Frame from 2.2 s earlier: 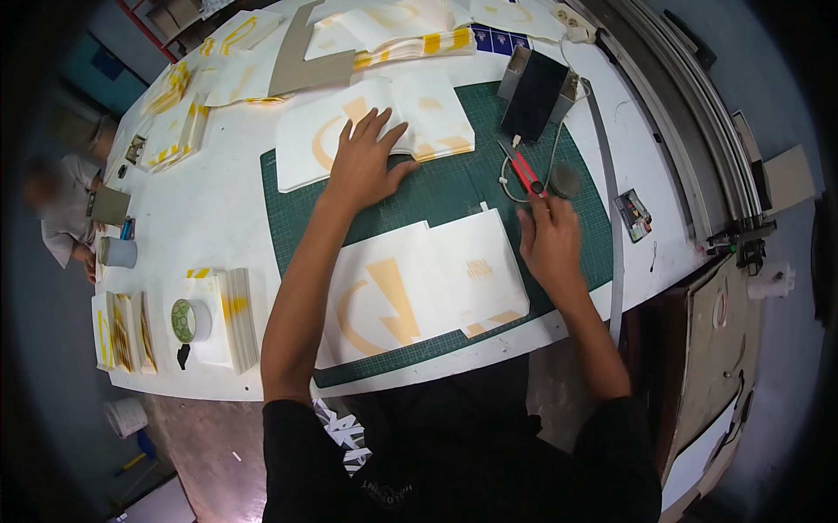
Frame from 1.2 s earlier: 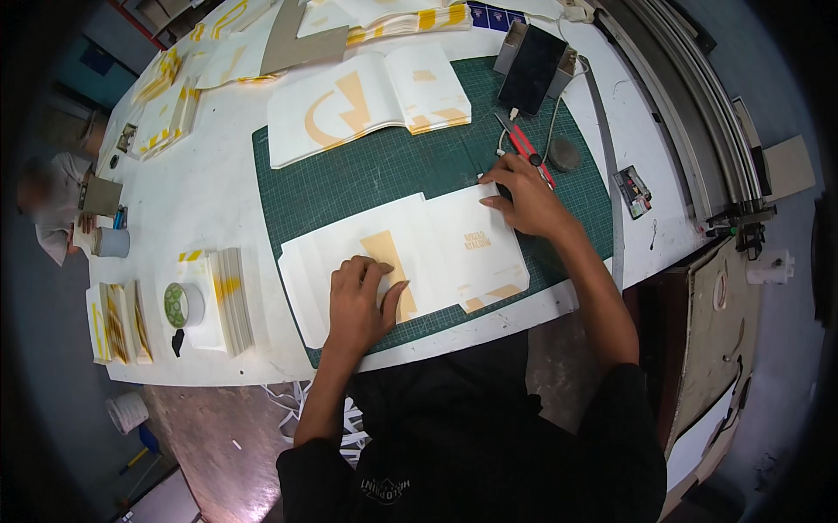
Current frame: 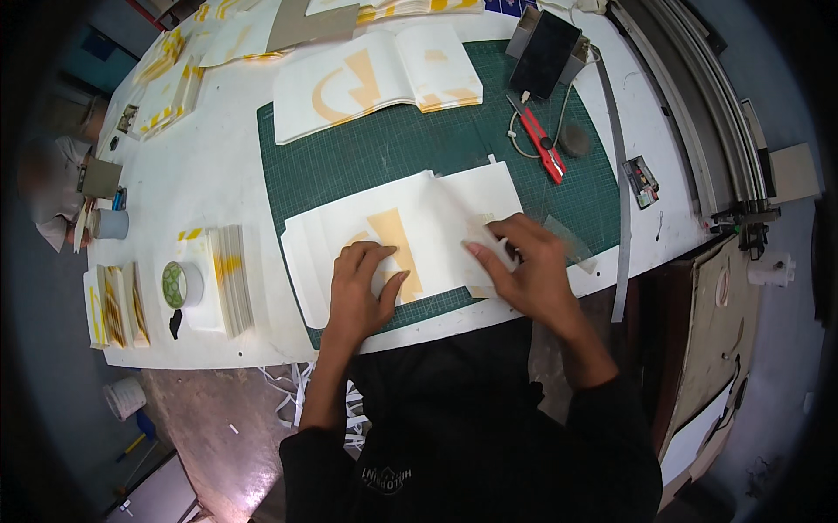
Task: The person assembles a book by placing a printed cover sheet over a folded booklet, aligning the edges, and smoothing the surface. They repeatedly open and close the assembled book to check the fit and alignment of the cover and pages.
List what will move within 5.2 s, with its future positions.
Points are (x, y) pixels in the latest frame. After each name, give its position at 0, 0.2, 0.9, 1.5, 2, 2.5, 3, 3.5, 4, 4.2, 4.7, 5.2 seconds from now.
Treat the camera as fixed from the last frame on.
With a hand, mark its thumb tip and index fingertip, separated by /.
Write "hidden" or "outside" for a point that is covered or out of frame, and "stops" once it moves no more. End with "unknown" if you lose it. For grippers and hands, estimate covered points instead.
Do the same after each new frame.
right hand: (479, 247)/(492, 236) (479, 246)/(493, 224) (503, 229)/(532, 235) (523, 231)/(534, 241) (521, 245)/(532, 254) (520, 246)/(530, 257) (521, 251)/(533, 251) (522, 286)/(531, 267) (528, 283)/(521, 271) (528, 285)/(521, 272) (528, 284)/(528, 268) (521, 263)/(530, 241)

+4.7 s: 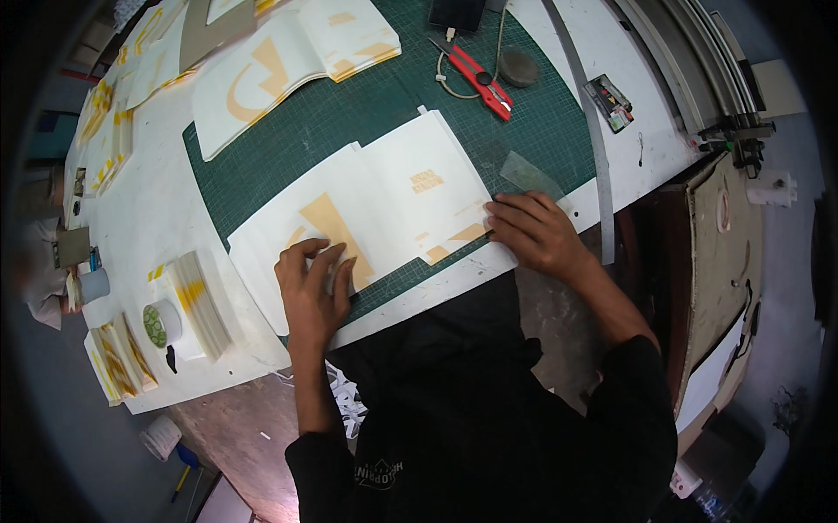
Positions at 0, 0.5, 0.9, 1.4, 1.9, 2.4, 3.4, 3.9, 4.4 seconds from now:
left hand: (347, 264)/(341, 248) (347, 265)/(339, 249) (352, 228)/(340, 211) (406, 125)/(396, 111) (407, 126)/(399, 114) (412, 132)/(404, 116) (359, 292)/(356, 277) (358, 292)/(356, 278) (336, 305)/(339, 289)
right hand: (498, 238)/(492, 222) (482, 218)/(487, 192) (491, 208)/(497, 187) (474, 250)/(476, 238) (476, 244)/(475, 238) (477, 245)/(475, 238) (480, 246)/(477, 233) stops

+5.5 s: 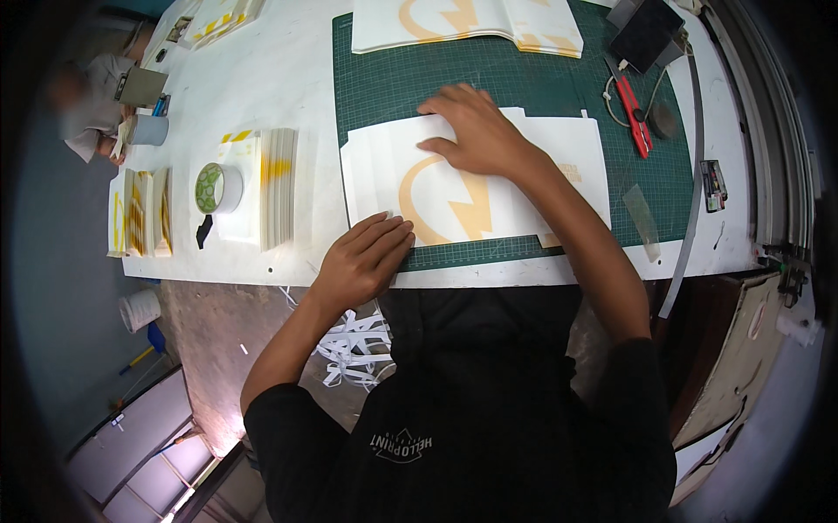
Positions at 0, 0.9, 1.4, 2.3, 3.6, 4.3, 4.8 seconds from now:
left hand: (393, 253)/(409, 238) (397, 253)/(409, 237) (397, 253)/(409, 237) (390, 257)/(408, 237) (435, 236)/(431, 222) (461, 217)/(454, 196) (460, 217)/(452, 195)
right hand: (427, 143)/(427, 113) (418, 117)/(407, 100) (419, 123)/(406, 100) (531, 176)/(526, 161) (533, 242)/(531, 238) (573, 142)/(581, 121) (573, 142)/(580, 124)

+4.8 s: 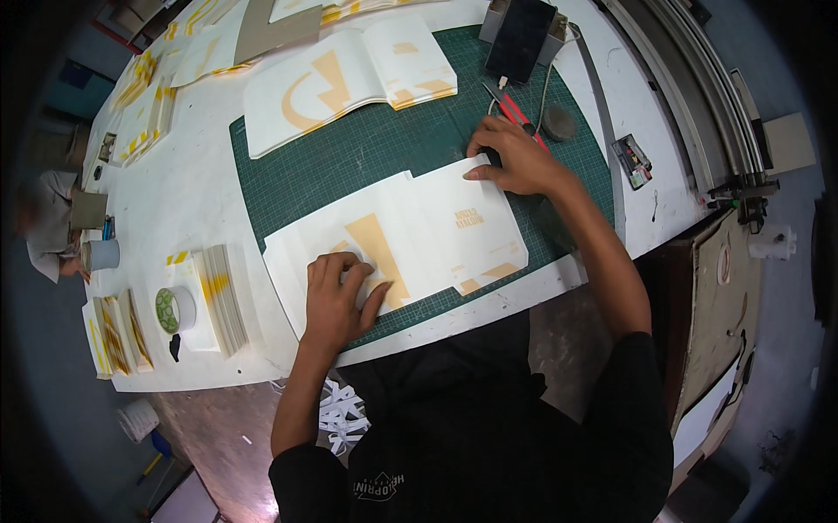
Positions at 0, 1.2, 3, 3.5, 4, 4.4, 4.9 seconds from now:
right hand: (473, 179)/(476, 158) (473, 177)/(475, 158) (473, 176)/(476, 158) (473, 177)/(475, 156) (493, 217)/(505, 205) (501, 228)/(511, 212) (505, 228)/(516, 207)

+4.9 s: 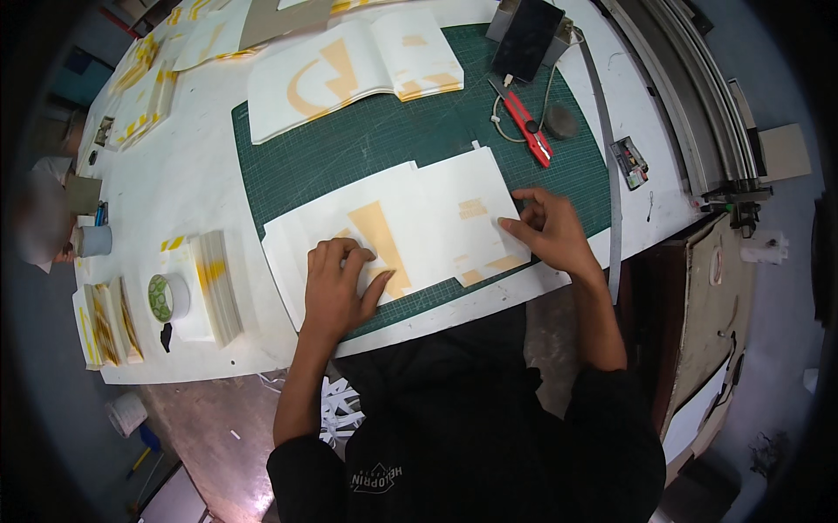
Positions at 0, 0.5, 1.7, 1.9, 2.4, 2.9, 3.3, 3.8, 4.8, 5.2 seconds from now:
white cover sheet with yellow print: (399, 231) (399, 231) (399, 233) (398, 232) (399, 233) (399, 233) (400, 232) (399, 232) (383, 244) (377, 246)
left hand: (386, 274)/(369, 255) (381, 274)/(367, 257) (382, 275)/(368, 258) (385, 275)/(368, 256) (384, 276)/(368, 257) (386, 274)/(369, 256) (386, 274)/(369, 256) (387, 274)/(371, 255) (368, 266)/(353, 232) (363, 266)/(361, 251)
right hand: (506, 222)/(516, 201) (484, 171)/(492, 144) (476, 167)/(473, 154) (474, 168)/(473, 153) (470, 167)/(475, 155) (474, 173)/(479, 164) (482, 174)/(481, 163) (504, 219)/(517, 217) (426, 299)/(408, 276) (441, 302)/(424, 282)

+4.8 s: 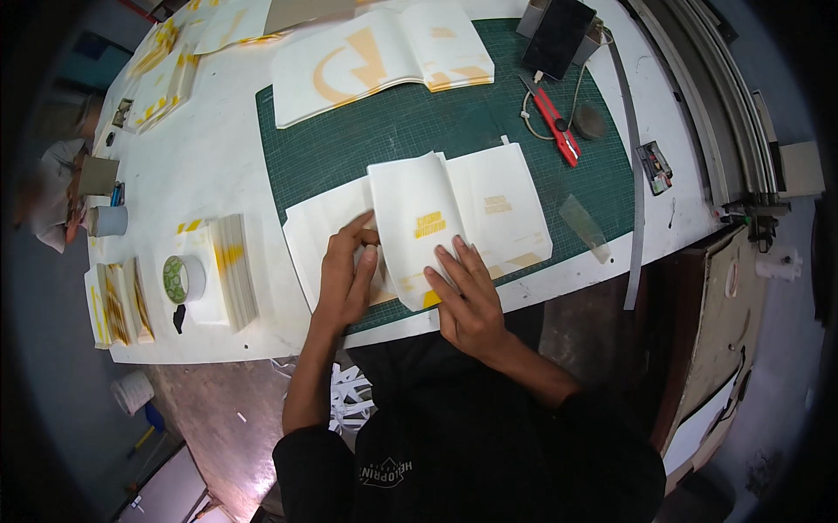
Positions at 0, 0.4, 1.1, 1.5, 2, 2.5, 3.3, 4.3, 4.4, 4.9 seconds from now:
white cover sheet with yellow print: (406, 235) (399, 237) (397, 236) (397, 236) (427, 223) (423, 222) (426, 224) (401, 235) stops
left hand: (390, 256)/(376, 221) (385, 256)/(383, 241) (379, 256)/(380, 247) (380, 260)/(352, 212) (392, 277)/(392, 240) (411, 270)/(416, 246) (410, 269)/(415, 238) (385, 266)/(394, 256) stops
right hand: (446, 292)/(430, 269) (461, 297)/(446, 275) (462, 273)/(471, 254) (465, 246)/(467, 222) (558, 224)/(516, 207) (516, 243)/(537, 216) (490, 277)/(503, 262) (495, 273)/(503, 254) (473, 282)/(486, 263) (465, 280)/(477, 264)

